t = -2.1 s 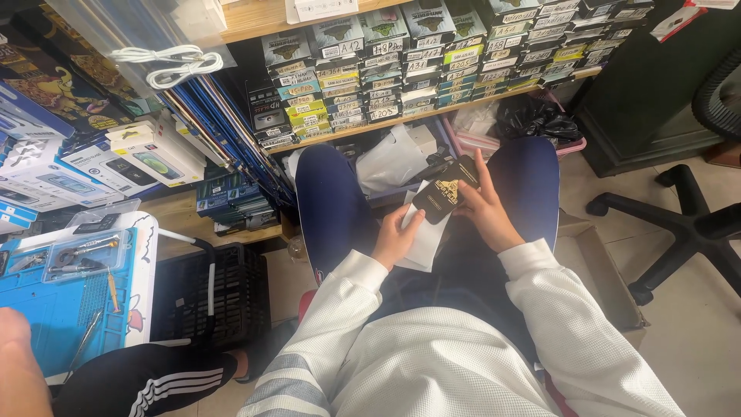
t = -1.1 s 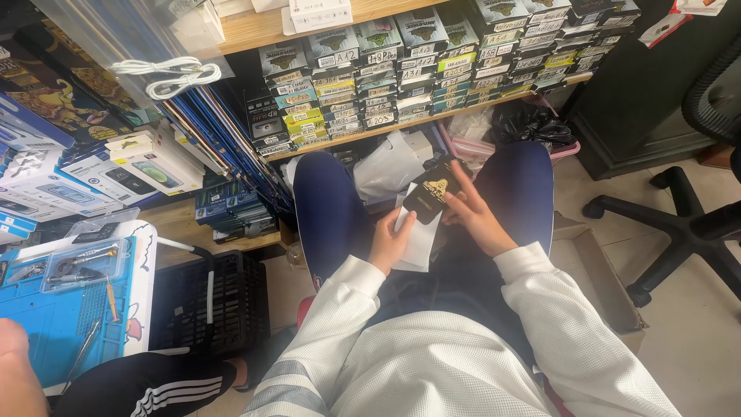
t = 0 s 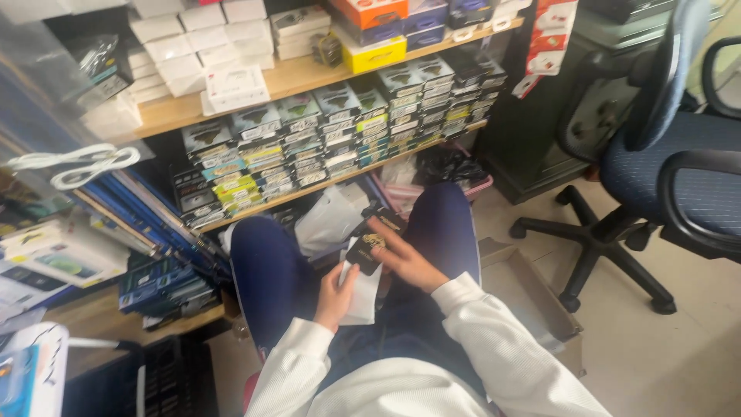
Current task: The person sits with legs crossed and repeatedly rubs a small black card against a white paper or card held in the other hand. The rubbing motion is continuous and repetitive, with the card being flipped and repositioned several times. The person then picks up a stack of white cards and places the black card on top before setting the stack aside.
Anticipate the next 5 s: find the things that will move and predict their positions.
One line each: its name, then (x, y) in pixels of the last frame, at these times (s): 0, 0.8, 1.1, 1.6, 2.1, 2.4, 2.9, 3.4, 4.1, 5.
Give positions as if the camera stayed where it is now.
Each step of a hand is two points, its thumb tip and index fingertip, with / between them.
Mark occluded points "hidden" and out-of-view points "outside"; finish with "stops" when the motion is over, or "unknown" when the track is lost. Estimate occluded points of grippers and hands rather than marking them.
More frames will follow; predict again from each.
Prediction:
black screen protector with gold logo: (373, 243) (373, 243) (375, 237) (375, 245) (373, 239) (374, 241) (367, 236) (369, 238) (364, 235) (359, 231)
right hand: (372, 249)/(369, 219) (380, 240)/(374, 215) (368, 270)/(347, 260) (385, 235)/(390, 203) (369, 266)/(350, 253) (386, 235)/(392, 205) (366, 277)/(347, 260) (385, 236)/(388, 210) (383, 234)/(374, 217) (377, 244)/(363, 242)

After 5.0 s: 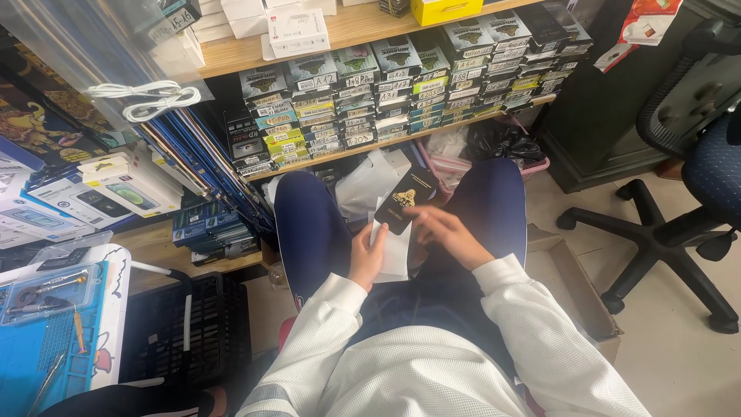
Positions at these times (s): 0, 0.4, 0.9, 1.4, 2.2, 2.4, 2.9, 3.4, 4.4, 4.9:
black screen protector with gold logo: (405, 198) (415, 206) (417, 206) (420, 213) (420, 213) (421, 208) (427, 205) (448, 190) (425, 205) (421, 207)
left hand: (391, 220)/(394, 229) (400, 224)/(401, 234) (395, 228)/(400, 235) (403, 229)/(404, 240) (403, 229)/(404, 241) (400, 227)/(402, 239) (398, 221)/(406, 230) (401, 226)/(405, 235) (409, 229)/(411, 242) (409, 231)/(412, 242)
right hand: (423, 213)/(407, 210) (437, 203)/(441, 178) (403, 236)/(389, 225) (434, 203)/(442, 174) (437, 199)/(429, 181) (445, 198)/(462, 173) (430, 206)/(425, 210) (451, 198)/(446, 196) (426, 213)/(424, 193) (433, 212)/(433, 186)

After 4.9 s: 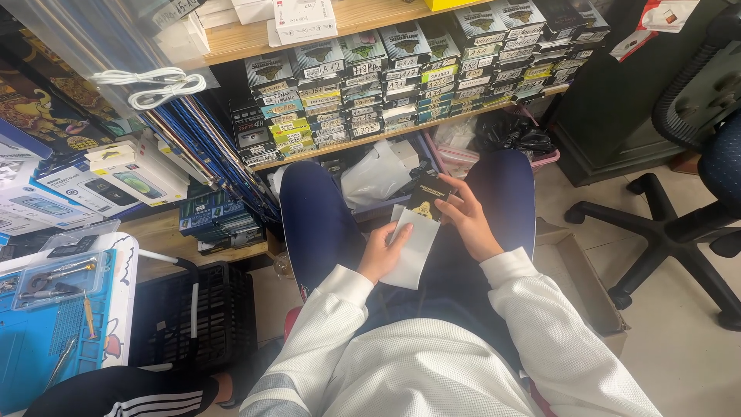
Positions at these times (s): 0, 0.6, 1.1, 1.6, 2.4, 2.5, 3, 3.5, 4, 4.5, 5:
white paper sleeve: (410, 248) (409, 245) (410, 237) (421, 229) (574, 316) (575, 322) (580, 324) (574, 316) hidden hidden hidden
white paper sleeve: (396, 213) (394, 213) (397, 245) (400, 253) (404, 242) (405, 241) (408, 242) (408, 241) (403, 243) (405, 247) (407, 248)
left hand: (415, 222)/(418, 233) (413, 218)/(416, 227) (412, 221)/(415, 229) (402, 215)/(406, 216) (398, 218)/(417, 226) (400, 217)/(418, 226) (401, 217)/(421, 225) (401, 218)/(421, 226) (401, 231)/(410, 224) (412, 231)/(410, 211) (415, 237)/(397, 199)
right hand: (440, 202)/(440, 177) (432, 207)/(433, 182) (430, 207)/(427, 193) (441, 202)/(440, 186) (603, 327)/(611, 324) (599, 339)/(606, 337) (591, 341)/(602, 337) (567, 334)/(586, 333) (552, 190)/(553, 182) (420, 208)/(419, 212) (417, 212)/(417, 224)

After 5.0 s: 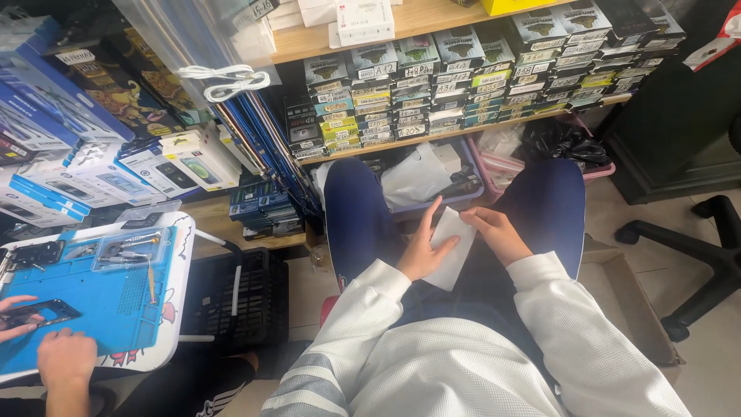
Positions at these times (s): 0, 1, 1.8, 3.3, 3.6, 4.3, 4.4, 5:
white paper sleeve: (448, 248) (442, 239) (437, 236) (439, 239) (437, 238) (433, 235) (432, 235) (442, 243)
black screen protector with gold logo: hidden (486, 200) (454, 196) (461, 203) (455, 199) (445, 196) (443, 194) (466, 207)
left hand: (458, 238)/(442, 199) (447, 215)/(439, 219) (437, 216)/(440, 229) (440, 220)/(440, 236) (438, 217)/(440, 230) (429, 216)/(433, 226) (428, 214)/(433, 224) (453, 220)/(450, 238)
right hand: (461, 213)/(460, 225) (510, 188)/(508, 188) (444, 221)/(430, 212) (459, 209)/(450, 189) (451, 220)/(435, 213) (447, 222)/(433, 212) (443, 226)/(429, 219) (485, 197)/(490, 173)

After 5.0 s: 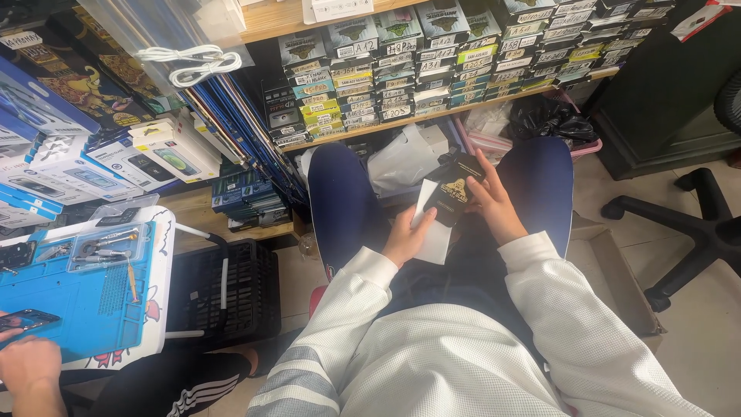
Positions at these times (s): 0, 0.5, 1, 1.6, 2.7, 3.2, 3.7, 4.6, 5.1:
black screen protector with gold logo: (454, 190) (450, 188) (455, 195) (453, 192) (451, 188) (432, 177) (442, 181) (453, 190) (453, 191)
left hand: (440, 204)/(438, 222) (432, 204)/(434, 219) (440, 208)/(436, 225) (437, 206)/(436, 222) (436, 204)/(434, 222) (417, 198)/(420, 209) (427, 199)/(428, 215) (434, 208)/(432, 225) (436, 205)/(433, 225)
right hand: (472, 179)/(478, 154) (436, 208)/(423, 196) (462, 179)/(462, 151) (458, 184)/(447, 166) (472, 177)/(477, 151) (428, 214)/(413, 203) (463, 181)/(448, 170) (445, 191)/(429, 183) (445, 198)/(436, 171)

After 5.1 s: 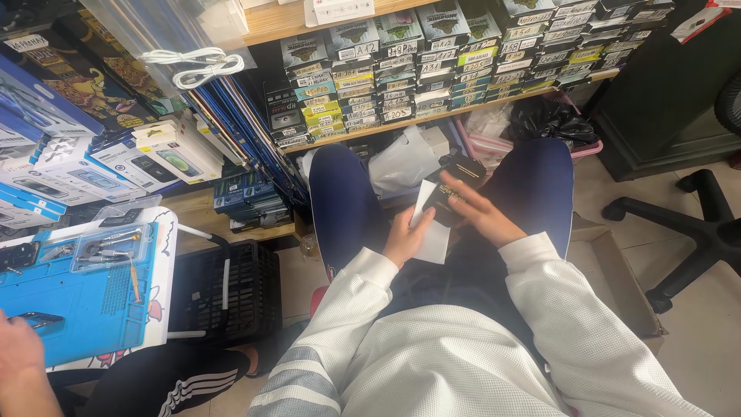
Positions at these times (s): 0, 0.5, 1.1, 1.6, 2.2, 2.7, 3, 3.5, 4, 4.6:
black screen protector with gold logo: (454, 191) (457, 194) (451, 190) (456, 193) (452, 191) (443, 184) (442, 183) (445, 186) (438, 180) (454, 187)
left hand: (437, 206)/(435, 225) (443, 207)/(438, 226) (434, 205)/(434, 222) (441, 205)/(437, 225) (435, 205)/(434, 223) (425, 204)/(427, 218) (424, 202)/(427, 217) (429, 200)/(430, 218) (423, 198)/(426, 212) (442, 205)/(438, 220)
right hand: (446, 199)/(438, 172) (464, 182)/(453, 162) (438, 211)/(422, 200) (464, 180)/(468, 151) (454, 188)/(444, 171) (442, 205)/(431, 189) (448, 198)/(432, 197) (463, 182)/(456, 162) (446, 205)/(433, 209) (463, 185)/(456, 183)

